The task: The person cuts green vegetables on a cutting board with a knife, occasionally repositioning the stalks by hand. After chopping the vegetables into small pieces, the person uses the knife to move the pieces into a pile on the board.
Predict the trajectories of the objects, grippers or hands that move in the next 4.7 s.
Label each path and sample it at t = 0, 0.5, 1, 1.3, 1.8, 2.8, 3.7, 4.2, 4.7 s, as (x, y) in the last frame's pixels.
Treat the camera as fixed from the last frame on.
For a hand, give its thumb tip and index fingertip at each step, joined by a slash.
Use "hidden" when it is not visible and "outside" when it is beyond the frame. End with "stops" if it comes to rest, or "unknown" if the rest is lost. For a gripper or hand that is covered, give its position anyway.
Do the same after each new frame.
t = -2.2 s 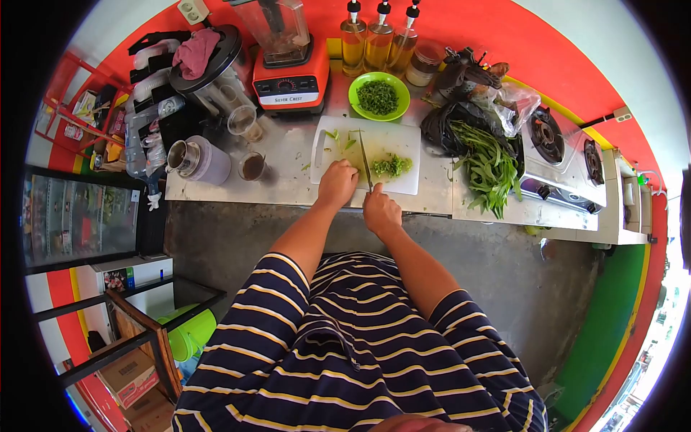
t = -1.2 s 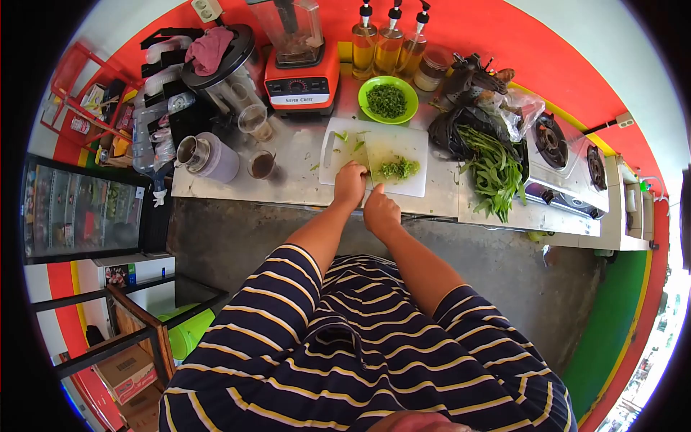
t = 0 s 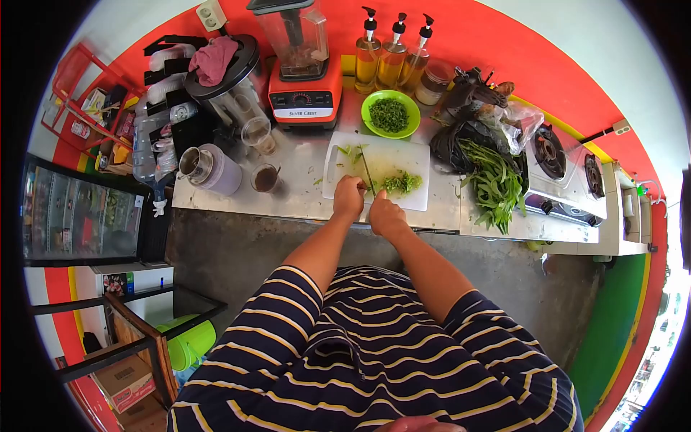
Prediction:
kitchen knife: (368, 175) (367, 182) (366, 183) (365, 182) (366, 179) (382, 178) (375, 176) stops
right hand: (378, 212)/(384, 198) (374, 214)/(380, 204) (376, 222)/(384, 201) (376, 225)/(383, 203) (375, 227)/(382, 206) (390, 215)/(395, 207) (380, 217)/(389, 201) (379, 223)/(388, 200) (379, 229)/(389, 205)

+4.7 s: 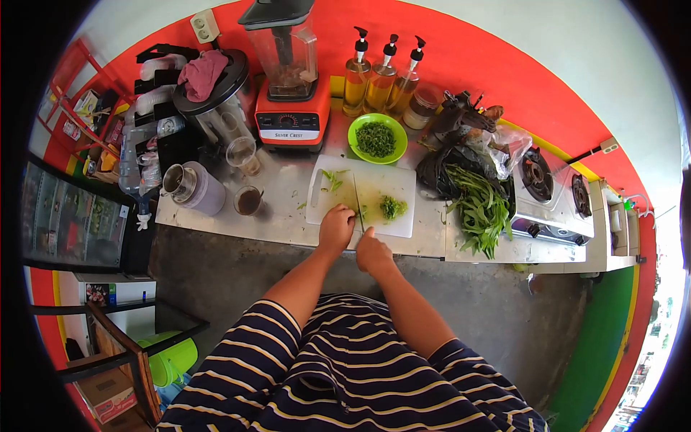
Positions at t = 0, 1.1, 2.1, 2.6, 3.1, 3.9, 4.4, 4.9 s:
kitchen knife: (358, 205) (354, 198) (352, 202) (351, 205) (350, 205) (348, 208) (346, 201) (346, 197)
right hand: (363, 256)/(373, 232) (361, 237)/(370, 221) (359, 241)/(365, 224) (356, 244)/(364, 228) (355, 240)/(363, 224) (354, 237)/(360, 225) stops

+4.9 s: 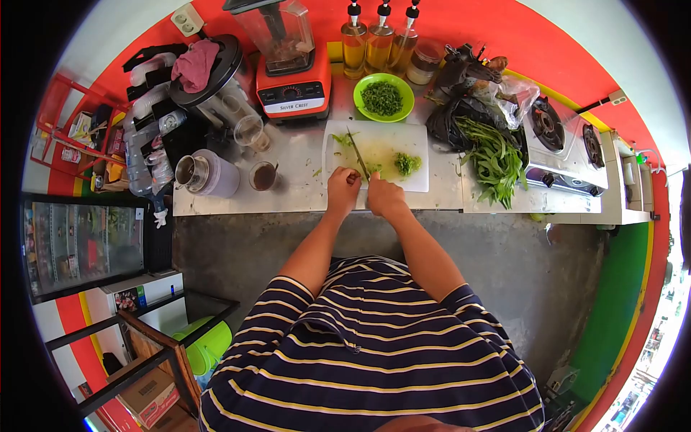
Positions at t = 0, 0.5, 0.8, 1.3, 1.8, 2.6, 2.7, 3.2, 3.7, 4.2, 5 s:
kitchen knife: (360, 159) (373, 176) (371, 168) (377, 179) (388, 172) (387, 167) (380, 171) (384, 171) (378, 166) (377, 166) (371, 170)
loose green stalk pieces: (343, 140) (343, 140) (343, 140) (344, 144) (336, 149) (333, 166) (333, 165) (351, 169) (369, 167) (372, 171) (366, 169)
left hand: (360, 176)/(358, 172) (360, 170)/(357, 170) (357, 167)/(354, 166) (331, 146)/(345, 138) (340, 151)/(338, 146) (333, 163)/(335, 159) (334, 163)/(335, 160) (354, 164)/(353, 160) (365, 165)/(367, 158) (370, 169)/(371, 166) (363, 168)/(364, 164)
right hand: (374, 194)/(379, 182) (384, 211)/(392, 198) (388, 200)/(392, 188) (392, 213)/(395, 195) (402, 206)/(406, 190) (402, 197)/(406, 189) (396, 198)/(400, 191) (398, 195)/(404, 197) (384, 189)/(392, 190) (384, 191)/(393, 191) (383, 203)/(389, 193)

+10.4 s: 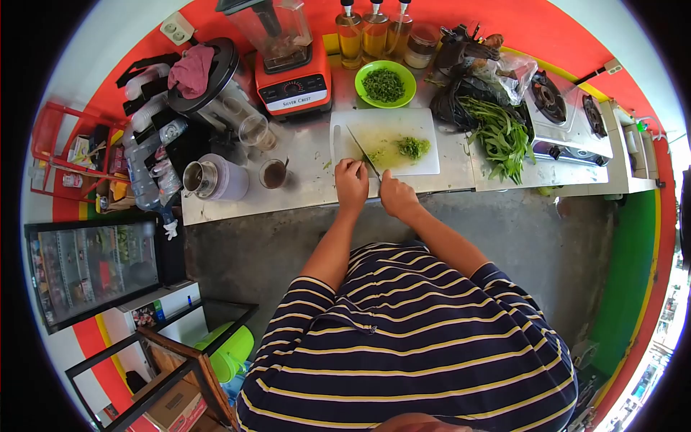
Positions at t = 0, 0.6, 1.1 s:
right hand: (388, 189)/(390, 180) (387, 180)/(386, 168) (379, 172)/(381, 164)

